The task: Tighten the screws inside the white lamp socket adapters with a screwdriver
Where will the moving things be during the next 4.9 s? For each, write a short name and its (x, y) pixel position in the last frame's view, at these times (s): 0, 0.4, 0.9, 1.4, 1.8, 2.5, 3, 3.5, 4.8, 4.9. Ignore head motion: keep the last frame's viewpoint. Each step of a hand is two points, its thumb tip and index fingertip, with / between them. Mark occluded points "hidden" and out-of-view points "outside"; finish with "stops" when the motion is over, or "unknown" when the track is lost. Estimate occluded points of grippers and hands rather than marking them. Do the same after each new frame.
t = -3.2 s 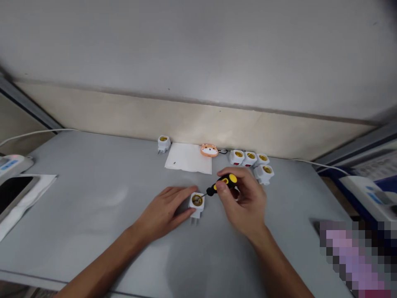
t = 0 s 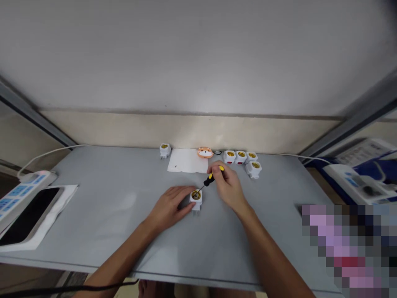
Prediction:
black and yellow screwdriver: (210, 179) (214, 165) (194, 168) (214, 169) (207, 173) (208, 176) (209, 176) (209, 177) (201, 190) (201, 190)
white lamp socket adapter: (196, 199) (190, 192) (184, 187) (186, 196) (186, 195) (187, 195) (187, 196) (186, 195) (190, 205) (190, 204)
tiny dark screw: (176, 166) (176, 166) (176, 164) (184, 178) (180, 185) hidden hidden hidden hidden hidden
left hand: (193, 202)/(196, 189) (187, 196)/(190, 186) (182, 191)/(184, 181) (181, 190)/(184, 181) (181, 187)/(183, 186) (182, 190)/(186, 188) (183, 193)/(188, 191) (190, 202)/(190, 179) (194, 211)/(194, 193) (193, 210)/(195, 193)
right hand: (212, 164)/(209, 174) (230, 153)/(219, 161) (198, 171)/(194, 167) (230, 154)/(220, 162) (221, 157)/(210, 166) (221, 158)/(213, 167) (217, 160)/(214, 165) (220, 164)/(216, 163) (199, 184)/(199, 185) (198, 185)/(198, 185)

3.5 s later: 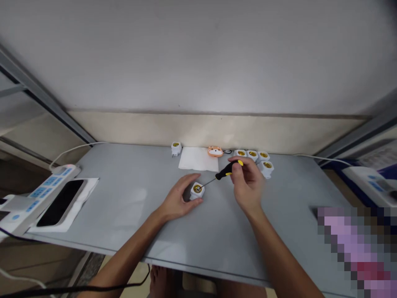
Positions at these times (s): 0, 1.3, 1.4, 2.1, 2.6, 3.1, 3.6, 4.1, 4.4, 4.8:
black and yellow screwdriver: (222, 174) (215, 186) (214, 186) (211, 187) (211, 187) (212, 189) (212, 191) (218, 188) (222, 188) (222, 188)
white lamp socket adapter: (197, 191) (201, 201) (201, 200) (202, 201) (202, 201) (202, 201) (202, 202) (202, 203) (202, 206) (203, 207)
left hand: (201, 198)/(201, 176) (205, 207)/(205, 189) (205, 206)/(206, 190) (206, 206)/(205, 192) (206, 207)/(206, 192) (206, 207)/(207, 192) (206, 207)/(207, 193) (204, 205)/(210, 193) (201, 203)/(211, 196) (201, 203)/(209, 196)
right hand: (233, 162)/(228, 160) (213, 181)/(213, 181) (212, 181)/(212, 181) (209, 181)/(210, 183) (210, 182)/(209, 183) (210, 184)/(212, 188) (209, 183)/(213, 188) (225, 176)/(225, 179) (235, 174)/(231, 178) (234, 174)/(231, 178)

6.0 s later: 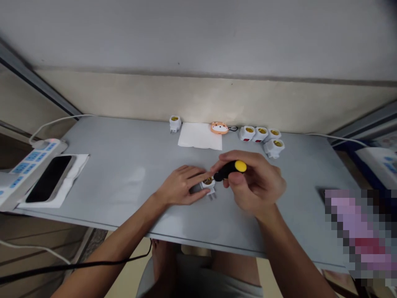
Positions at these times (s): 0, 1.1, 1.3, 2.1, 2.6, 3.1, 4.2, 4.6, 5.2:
black and yellow screwdriver: (225, 171) (220, 163) (219, 165) (218, 168) (221, 167) (219, 169) (217, 163) (219, 159) (225, 161)
left hand: (207, 189)/(214, 175) (206, 187)/(214, 173) (206, 187)/(213, 174) (206, 187)/(213, 174) (207, 187)/(211, 177) (205, 186)/(211, 176) (206, 187)/(208, 183) stops
right hand: (226, 172)/(221, 159) (219, 155)/(218, 150) (217, 157)/(217, 152) (215, 162)/(213, 159) (210, 162)/(218, 165) (204, 165)/(207, 166) (225, 146)/(207, 152) (225, 147)/(213, 151) (226, 150)/(217, 155)

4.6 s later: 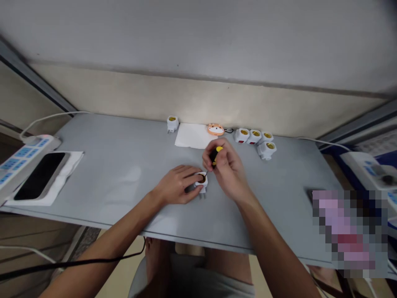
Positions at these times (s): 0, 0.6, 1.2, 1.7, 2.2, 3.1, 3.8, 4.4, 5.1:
black and yellow screwdriver: (213, 158) (219, 160) (216, 162) (218, 162) (210, 164) (220, 164) (221, 166) (217, 164) (238, 140)
white lamp socket adapter: (201, 182) (201, 181) (200, 183) (200, 182) (200, 184) (200, 183) (201, 183) (201, 183) (156, 137)
left hand: (201, 186)/(203, 182) (199, 186)/(202, 184) (201, 186)/(204, 179) (201, 185)/(206, 178) (200, 185)/(205, 178) (200, 185)/(208, 176) (200, 185)/(207, 174) (200, 185)/(205, 175) (157, 139)/(158, 131)
right hand: (219, 147)/(208, 151) (220, 150)/(212, 154) (225, 148)/(205, 151) (211, 153)/(210, 158) (208, 154)/(218, 155) (229, 152)/(212, 165) (220, 167)/(213, 163) (204, 164)/(216, 160) (256, 129)/(250, 131)

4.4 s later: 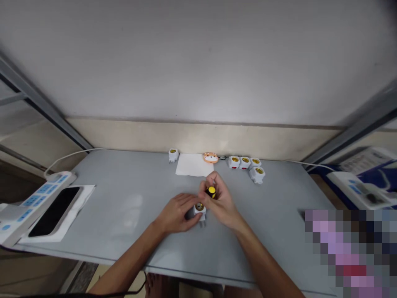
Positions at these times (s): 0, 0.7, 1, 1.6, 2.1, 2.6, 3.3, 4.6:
black and yellow screwdriver: (210, 194) (227, 171) (246, 174) (235, 177) (232, 185) (229, 180) (214, 188) (213, 184)
white lamp socket adapter: (200, 210) (160, 169) (162, 155) stops
white lamp socket adapter: (234, 162) (234, 162) (234, 162) (232, 165) (221, 185) (203, 203) stops
left hand: (199, 212)/(204, 203) (161, 170)/(162, 163) (161, 153)/(162, 148) (194, 158)/(199, 157) (210, 183)/(213, 176) (211, 211)/(212, 192) (210, 211)/(210, 201) (211, 213)/(210, 199)
right hand: (198, 194)/(209, 190) (238, 162)/(236, 163) (254, 158)/(253, 163) (243, 161)/(237, 164) (229, 168)/(228, 176) (242, 165)/(235, 169) (213, 181)/(212, 180) (216, 173)/(216, 178)

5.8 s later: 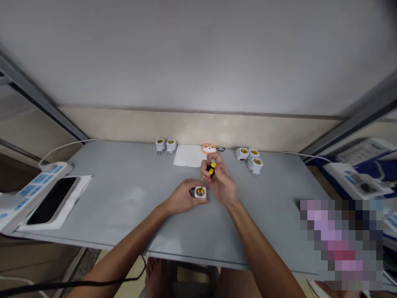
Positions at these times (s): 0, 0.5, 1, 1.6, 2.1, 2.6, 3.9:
left hand: (209, 202)/(208, 188) (208, 202)/(208, 187) (209, 201)/(208, 190) (209, 201)/(208, 189) (209, 201)/(208, 189) (208, 200)/(208, 187) (203, 196)/(200, 192)
right hand: (217, 159)/(209, 165) (214, 160)/(210, 167) (212, 159)/(208, 166) (210, 156)/(212, 161) (211, 157)/(211, 162) (208, 164)/(202, 168) (210, 160)/(208, 166)

